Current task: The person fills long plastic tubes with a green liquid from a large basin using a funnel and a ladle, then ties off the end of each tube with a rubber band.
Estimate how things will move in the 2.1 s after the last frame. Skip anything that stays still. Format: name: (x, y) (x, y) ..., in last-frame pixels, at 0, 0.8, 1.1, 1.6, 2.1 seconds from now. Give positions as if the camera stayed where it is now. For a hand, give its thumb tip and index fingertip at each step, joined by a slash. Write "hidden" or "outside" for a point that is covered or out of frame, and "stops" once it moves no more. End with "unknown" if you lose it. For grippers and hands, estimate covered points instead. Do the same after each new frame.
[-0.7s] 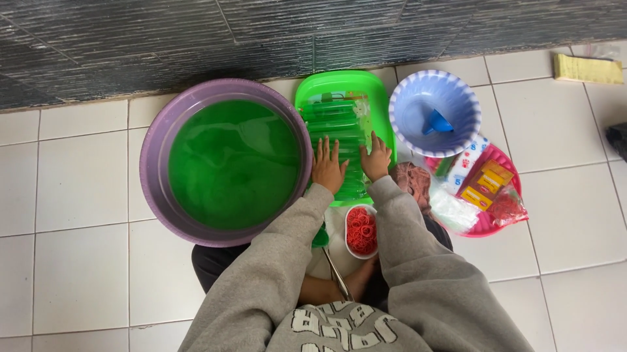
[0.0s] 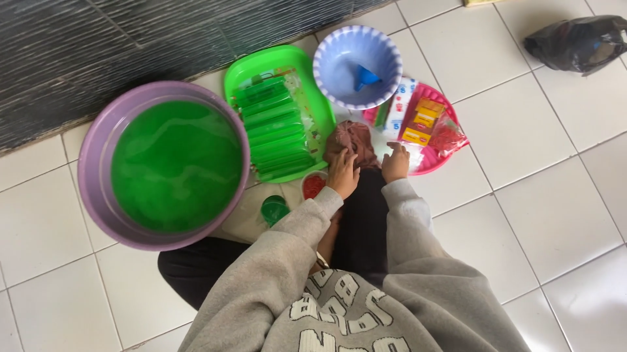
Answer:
clear empty plastic tube: hidden hidden (387, 153) (395, 153) (380, 138)
left hand: (359, 168)/(356, 154) (372, 166)/(371, 157) (378, 164)/(381, 158) (381, 170)/(384, 159) (368, 172)/(354, 151)
right hand: (386, 155)/(389, 143) (395, 148)/(399, 147) (395, 146)/(398, 146) (414, 139)/(414, 136) (390, 162)/(391, 150)

